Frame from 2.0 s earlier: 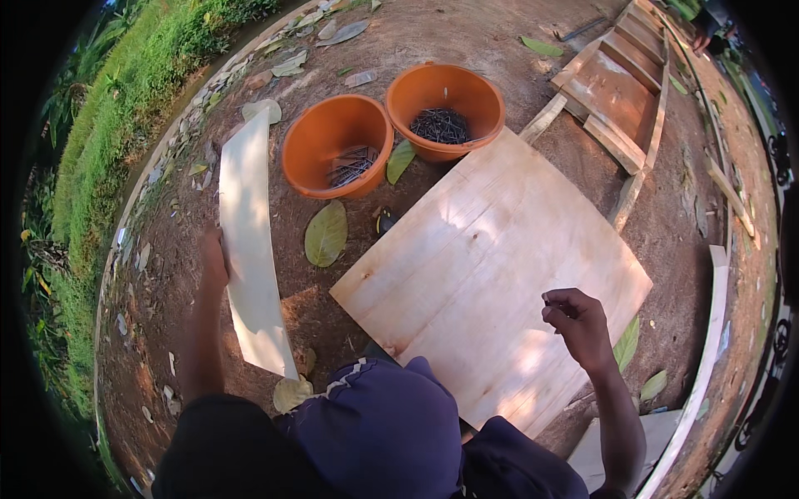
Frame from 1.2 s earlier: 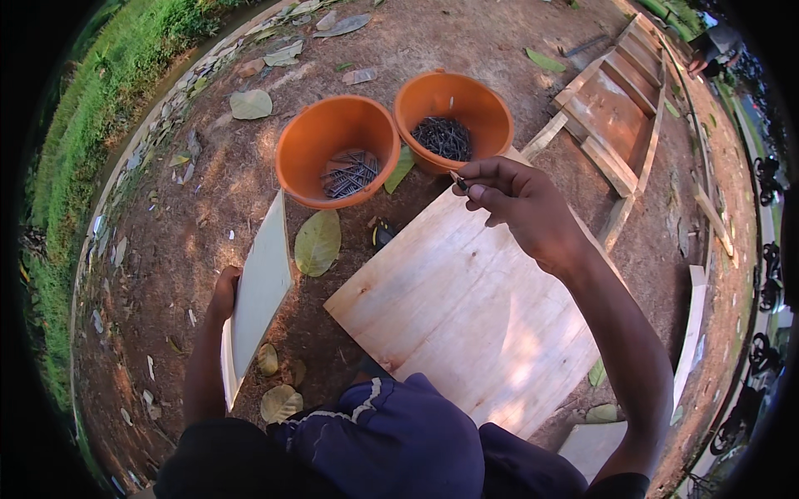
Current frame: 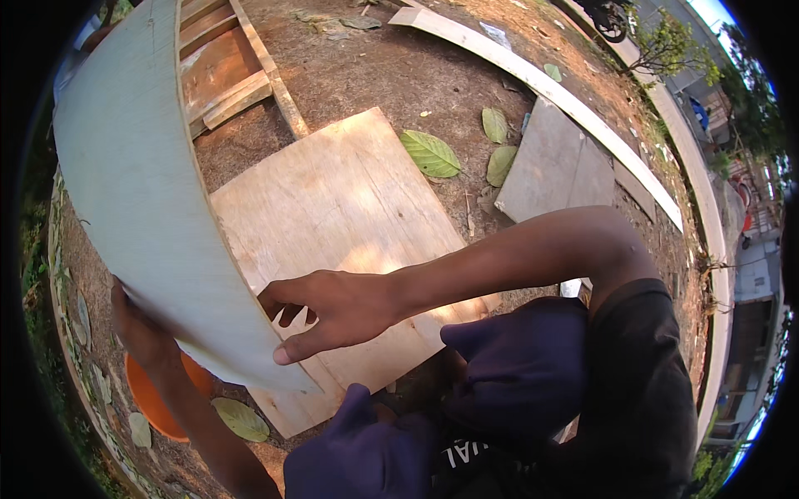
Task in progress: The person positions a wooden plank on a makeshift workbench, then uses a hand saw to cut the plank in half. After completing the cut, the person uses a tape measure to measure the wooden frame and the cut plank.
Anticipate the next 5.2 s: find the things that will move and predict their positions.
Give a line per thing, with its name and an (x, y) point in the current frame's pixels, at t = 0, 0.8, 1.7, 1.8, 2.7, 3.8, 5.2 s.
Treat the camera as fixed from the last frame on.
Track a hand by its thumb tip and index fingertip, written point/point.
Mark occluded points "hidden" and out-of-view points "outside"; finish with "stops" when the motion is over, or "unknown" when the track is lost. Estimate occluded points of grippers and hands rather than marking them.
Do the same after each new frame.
small white plywood piece: (144, 200) (586, 246) (559, 232) stops
hand saw with wooden handle: hidden (625, 265) (610, 267) (612, 263) (626, 210) (501, 209) (389, 220)
large square plywood board: (337, 249) (337, 249) (337, 249) (337, 249) (337, 249) (337, 249) (297, 273)
left hand: (112, 283)/(125, 260) (272, 247)/(263, 241) (287, 312)/(326, 338) (290, 315)/(328, 340) (216, 367)/(211, 384) (173, 274)/(171, 290) (182, 312)/(191, 329)
right hand: (282, 355)/(268, 310) (582, 290)/(577, 290) (608, 280)/(616, 277) (611, 278)/(620, 276) (624, 216)/(631, 215) (532, 269)/(534, 268) (430, 277)/(448, 247)

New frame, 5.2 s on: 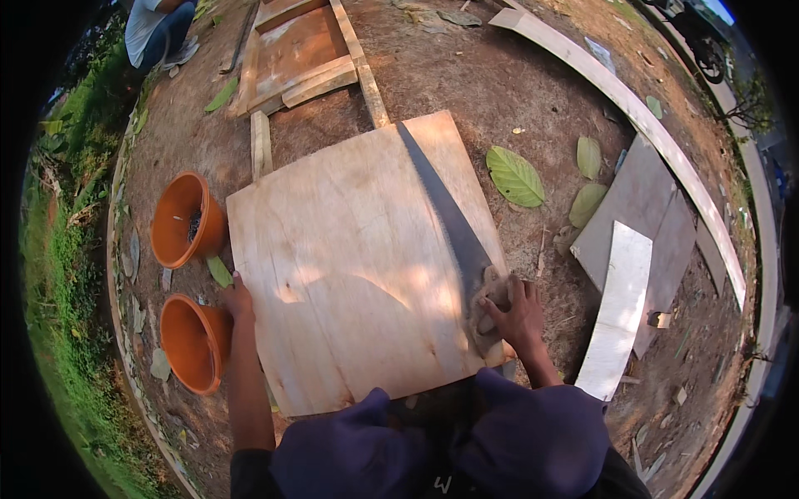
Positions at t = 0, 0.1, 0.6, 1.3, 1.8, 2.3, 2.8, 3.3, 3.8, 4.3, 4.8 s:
hand saw with wooden handle: (461, 237) (462, 237) (464, 218) (463, 228) (484, 216) (481, 221) (496, 196) (499, 181) (456, 193) (438, 204) (444, 205)
large square plywood board: (360, 259) (361, 259) (367, 247) (375, 248) stops
left hand: (236, 269)/(241, 286) (239, 267)/(244, 284) (244, 262)/(245, 276) (301, 328)/(279, 321) (372, 405)/(389, 404) (378, 407)/(387, 425) (440, 284)/(426, 288) (388, 124)/(378, 112) (400, 130)/(396, 131) stops
right hand: (488, 303)/(514, 277) (488, 302)/(517, 275) (485, 293)/(518, 274) (495, 309)/(498, 275) (529, 291)/(529, 257) (512, 282)/(504, 268) (534, 263)/(527, 242) (565, 248)/(556, 231) (497, 283)/(506, 256) (460, 281)/(475, 257) (470, 280)/(484, 257)

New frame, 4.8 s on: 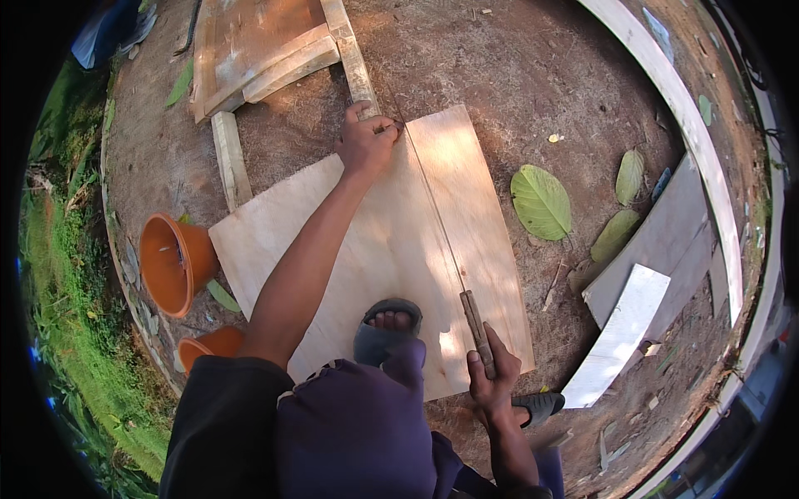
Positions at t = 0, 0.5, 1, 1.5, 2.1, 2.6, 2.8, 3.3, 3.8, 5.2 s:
hand saw with wooden handle: (451, 253) (448, 249) (443, 231) (434, 199) (444, 228) (453, 251) (433, 205) (442, 226) (451, 269) (461, 243)
right hand: (469, 353)/(487, 324) (469, 346)/(482, 318) (466, 328)/(479, 301) (463, 306)/(474, 279) (472, 330)/(482, 304) (478, 349)/(489, 322) (466, 317)/(476, 291) (468, 329)/(476, 304) (477, 362)/(487, 337) (493, 357)/(504, 327)

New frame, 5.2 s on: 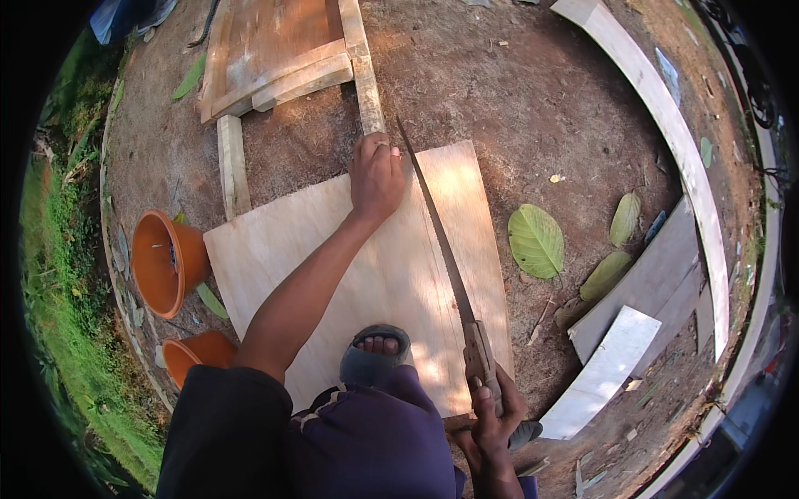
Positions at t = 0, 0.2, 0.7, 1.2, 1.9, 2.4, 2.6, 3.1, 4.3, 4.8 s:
hand saw with wooden handle: (454, 277) (455, 273) (441, 283) (441, 291) (433, 267) (432, 240) (437, 238) (444, 246) (445, 290) (444, 289)
left hand: (395, 151)/(390, 152) (389, 154)/(389, 155) (395, 154)/(390, 157) (400, 156)/(389, 149) (399, 155)/(389, 149) (395, 177)/(389, 156) (408, 250)/(396, 201) (403, 277)/(399, 192) (398, 278)/(404, 196) unknown
right hand: (477, 389)/(490, 361) (487, 404)/(497, 370) (462, 398)/(476, 368) (457, 381)/(468, 358) (449, 364)/(459, 342) (445, 341)/(462, 314) (450, 359)/(476, 317) (461, 348)/(475, 317) (462, 372)/(470, 347) (462, 371)/(468, 348)

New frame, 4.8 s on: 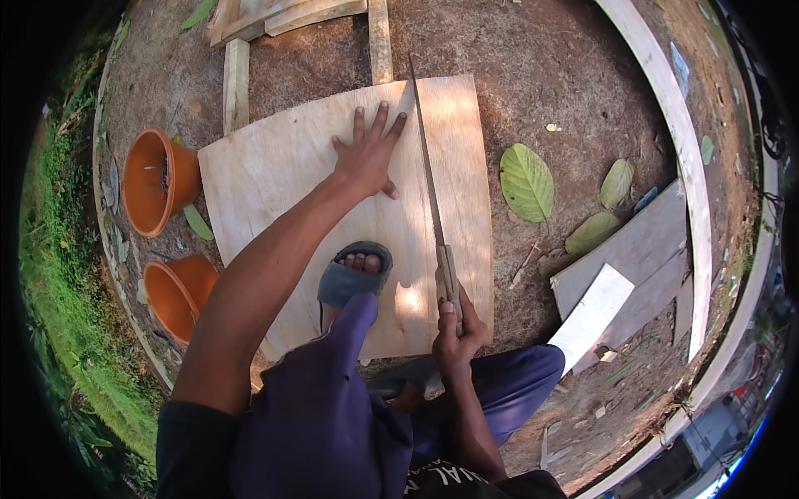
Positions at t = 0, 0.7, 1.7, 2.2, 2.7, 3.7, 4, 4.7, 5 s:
hand saw with wooden handle: (434, 212) (438, 236) (433, 209) (440, 240) (435, 216) (435, 235) (435, 235) (438, 244) (436, 230)
right hand: (444, 298)/(452, 276) (447, 326)/(459, 301) (442, 314)/(455, 291) (446, 330)/(459, 305) (437, 312)/(450, 289) (441, 322)/(453, 297) stops

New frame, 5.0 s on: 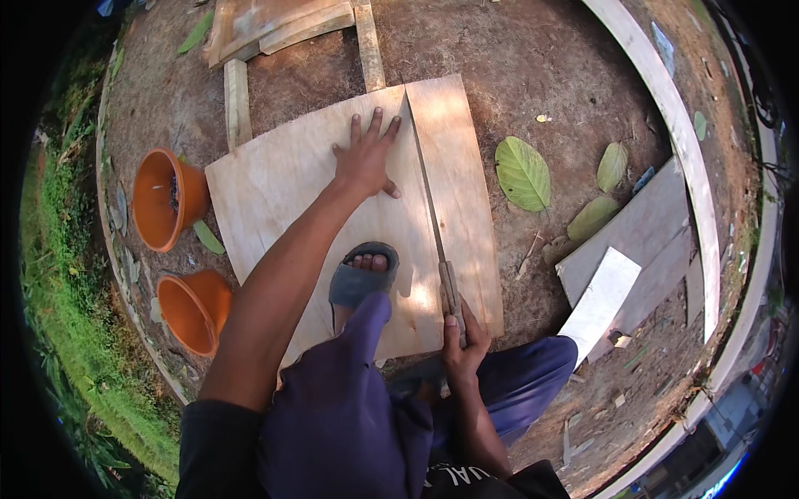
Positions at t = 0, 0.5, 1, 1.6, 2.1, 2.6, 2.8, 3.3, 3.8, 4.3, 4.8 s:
hand saw with wooden handle: (436, 226) (432, 237) (436, 228) (431, 235) (429, 214) (438, 253) (432, 221) (433, 268) (448, 264) (438, 235) (435, 228)
right hand: (450, 316)/(461, 291) (446, 323)/(457, 299) (449, 326)/(460, 303) (446, 320)/(456, 295) (443, 308)/(453, 285) (452, 334)/(462, 310) (445, 317)/(456, 292) (452, 356)/(462, 332) (457, 359)/(468, 336) (453, 324)/(464, 302) (461, 294)/(465, 274)

